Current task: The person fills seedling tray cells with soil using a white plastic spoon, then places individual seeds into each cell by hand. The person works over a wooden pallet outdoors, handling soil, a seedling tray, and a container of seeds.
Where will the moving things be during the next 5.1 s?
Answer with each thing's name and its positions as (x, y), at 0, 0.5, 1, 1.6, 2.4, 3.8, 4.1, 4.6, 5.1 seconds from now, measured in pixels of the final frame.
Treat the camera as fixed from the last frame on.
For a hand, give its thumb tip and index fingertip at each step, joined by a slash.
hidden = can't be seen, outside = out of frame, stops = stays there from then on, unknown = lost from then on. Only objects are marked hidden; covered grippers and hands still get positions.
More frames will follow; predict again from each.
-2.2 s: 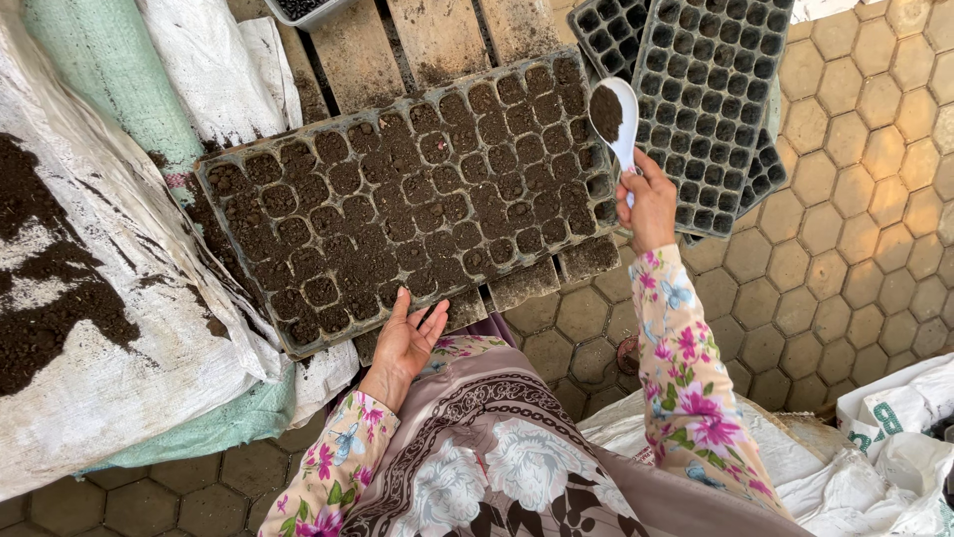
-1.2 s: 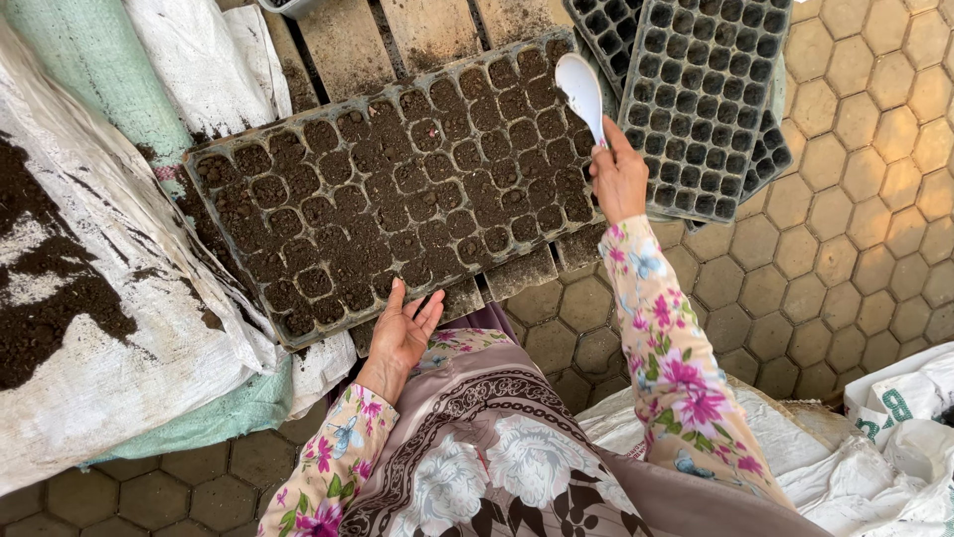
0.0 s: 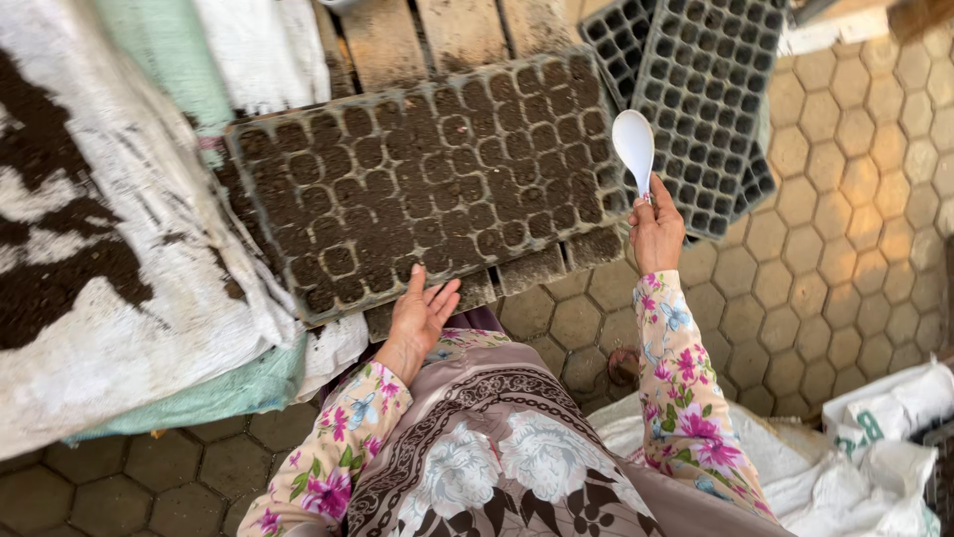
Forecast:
white plastic spoon: (637, 154) (189, 173) outside outside (577, 243) (657, 220) (642, 218) (633, 231) (592, 230)
left hand: (416, 268)/(425, 278) (310, 254)/(322, 235) (0, 303)/(25, 259) outside/(0, 313) (479, 301)/(497, 299) (481, 283)/(489, 281) stops
right hand: (639, 203)/(646, 175) (254, 205)/(243, 192) outside outside (591, 288)/(586, 260) (662, 264)/(669, 239) (654, 259)/(660, 233) (647, 273)/(650, 248) (604, 275)/(613, 246)

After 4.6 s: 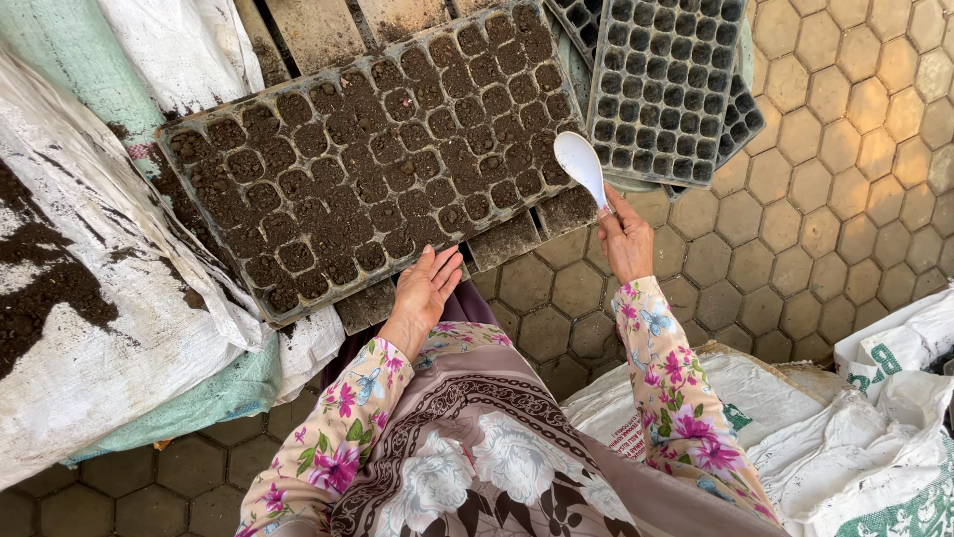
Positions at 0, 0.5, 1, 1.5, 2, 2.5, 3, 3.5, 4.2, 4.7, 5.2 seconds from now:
white plastic spoon: (584, 169) (536, 173) (211, 204) outside outside (375, 198) (623, 113) (597, 98) (528, 160) (543, 176) (463, 176)
left hand: (426, 249)/(440, 247) (427, 251)/(440, 249) (334, 232)/(365, 225) (60, 360)/(85, 329) (33, 383)/(41, 351) (368, 302)/(402, 296) (380, 273)/(382, 272) (383, 273)/(390, 273) (382, 268)/(388, 272) (365, 268)/(374, 268) (367, 259)/(386, 261)
right hand: (605, 213)/(606, 185) (555, 221)/(561, 187) (315, 224)/(302, 204) (25, 293)/outside (19, 366)/(9, 345) (432, 239)/(422, 208) (626, 160)/(625, 133) (606, 146)/(605, 117) (557, 199)/(548, 170) (573, 216)/(568, 186) (507, 207)/(500, 179)

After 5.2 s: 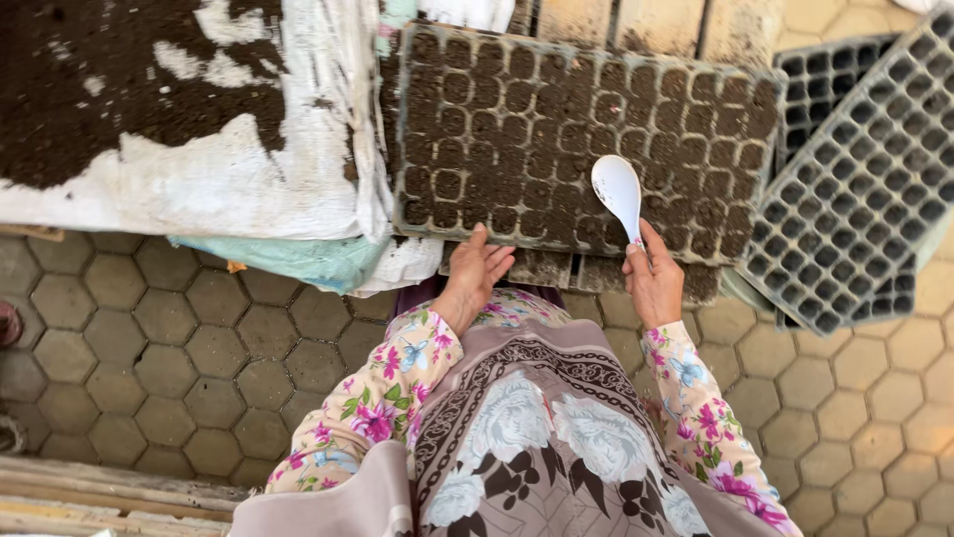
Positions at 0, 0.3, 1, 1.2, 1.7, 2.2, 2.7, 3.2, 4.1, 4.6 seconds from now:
white plastic spoon: (622, 198) (478, 147) (300, 92) (291, 119) (294, 94) stops
clear plastic container of black seeds: outside outside outside outside outside outside (501, 161) (431, 279) (740, 352) (824, 285)
left hand: (480, 226)/(490, 238) (484, 231)/(506, 235) (295, 121)/(277, 109) (310, 140)/(294, 124) (277, 167)/(261, 153) (346, 196)/(333, 178) (475, 164)/(503, 149) (455, 236)/(469, 207) (612, 276)/(604, 247) (640, 257)/(621, 229)
right hand: (630, 247)/(636, 222) (514, 195)/(506, 183) (321, 154)/(322, 140) (322, 174)/(324, 153) outside outside (571, 157)/(564, 126) (505, 226)/(504, 207) (619, 255)/(623, 246) (640, 232)/(642, 225)

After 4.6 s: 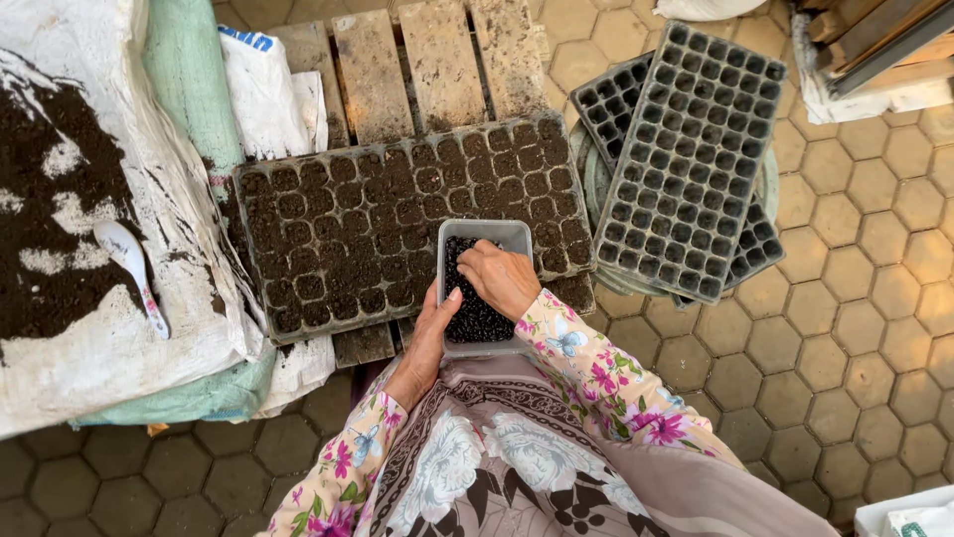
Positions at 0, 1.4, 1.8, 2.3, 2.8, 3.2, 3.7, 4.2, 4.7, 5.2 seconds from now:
clear plastic container of black seeds: (483, 285) (455, 248) (477, 265) (484, 276) (473, 267) (465, 266) (467, 262) (474, 271) (466, 276) (449, 269)
left hand: (453, 293)/(450, 270) (426, 274)/(430, 261) (453, 281)/(444, 263) (463, 286)/(454, 267) (448, 280)/(448, 266) (440, 285)/(443, 272) (442, 283)/(443, 271) (458, 284)/(449, 268) (453, 286)/(454, 268) (429, 282)/(439, 271)
right hand: (461, 268)/(464, 261) (564, 136)/(565, 129) (470, 265)/(466, 252) (476, 274)/(477, 264) (523, 212)/(523, 205) (551, 156)/(555, 151) (545, 156)/(548, 150) (460, 265)/(458, 243) (467, 273)/(465, 265) (554, 181)/(558, 179)

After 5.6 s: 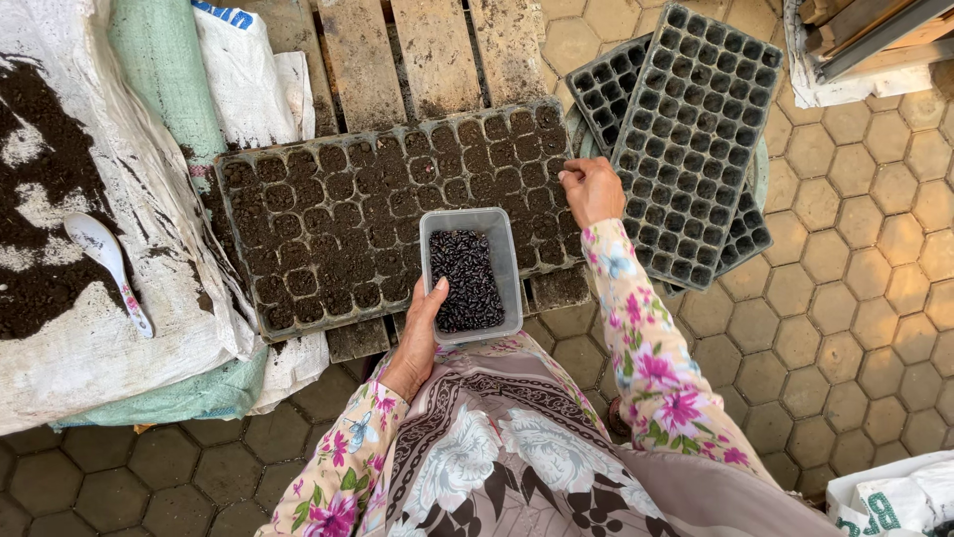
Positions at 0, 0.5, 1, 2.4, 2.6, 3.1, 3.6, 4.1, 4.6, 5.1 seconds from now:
clear plastic container of black seeds: (470, 276) (490, 284) (487, 282) (505, 289) (503, 286) (482, 273) (482, 279) (479, 295) (481, 284) (482, 274)
left hand: (441, 281)/(442, 266) (464, 286)/(454, 265) (461, 285)/(455, 268) (481, 291)/(472, 270) (477, 287)/(470, 268) (452, 277)/(460, 264) (455, 281)/(456, 263) (453, 297)/(449, 275) (451, 285)/(454, 272) (454, 278)/(458, 267)
right hand: (565, 174)/(567, 169) (468, 263)/(466, 250) (516, 245)/(515, 240) (492, 279)/(493, 271) (487, 278)/(489, 272) (575, 222)/(577, 217) (565, 224)/(565, 225) (459, 276)/(462, 268) (564, 251)/(566, 245) (590, 231)/(595, 226)

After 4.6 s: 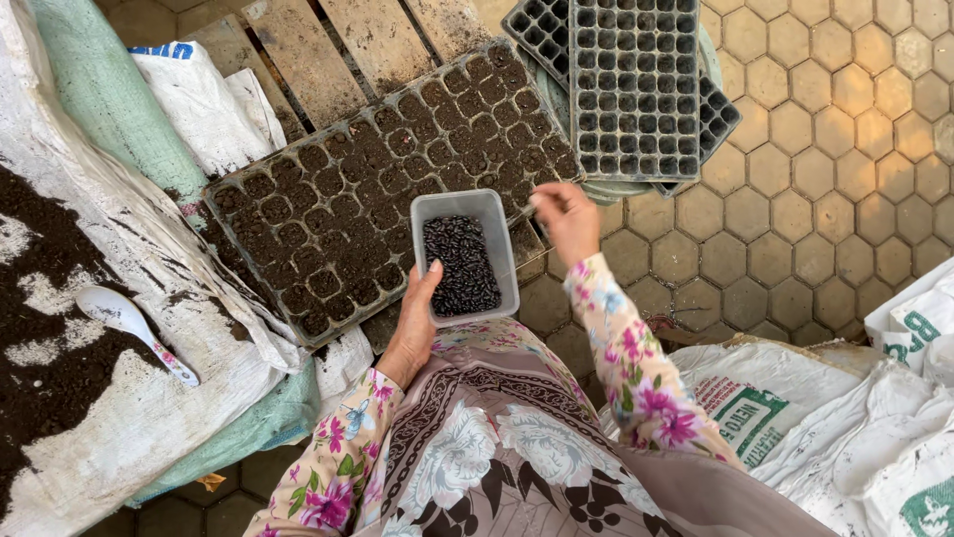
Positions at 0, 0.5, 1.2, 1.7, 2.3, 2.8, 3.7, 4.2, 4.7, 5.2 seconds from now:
clear plastic container of black seeds: (464, 257) (462, 245) (473, 250) (452, 242) (431, 248) (446, 252) (435, 245) (432, 242) (451, 241) (469, 243)
left hand: (433, 265)/(436, 253) (434, 256)/(437, 247) (448, 260)/(432, 247) (428, 254)/(416, 246) (407, 264)/(408, 255) (419, 266)/(405, 254) (407, 257)/(407, 248) (406, 255)/(408, 247) (426, 251)/(414, 241) (445, 254)/(429, 245)
right hand: (536, 201)/(537, 195) (558, 176)/(561, 170) (453, 240)/(450, 232) (460, 157)/(459, 152) (471, 77)/(471, 73) (423, 238)/(408, 222) (456, 187)/(458, 180) (483, 103)/(485, 101) (444, 218)/(439, 208) (455, 238)/(451, 229)

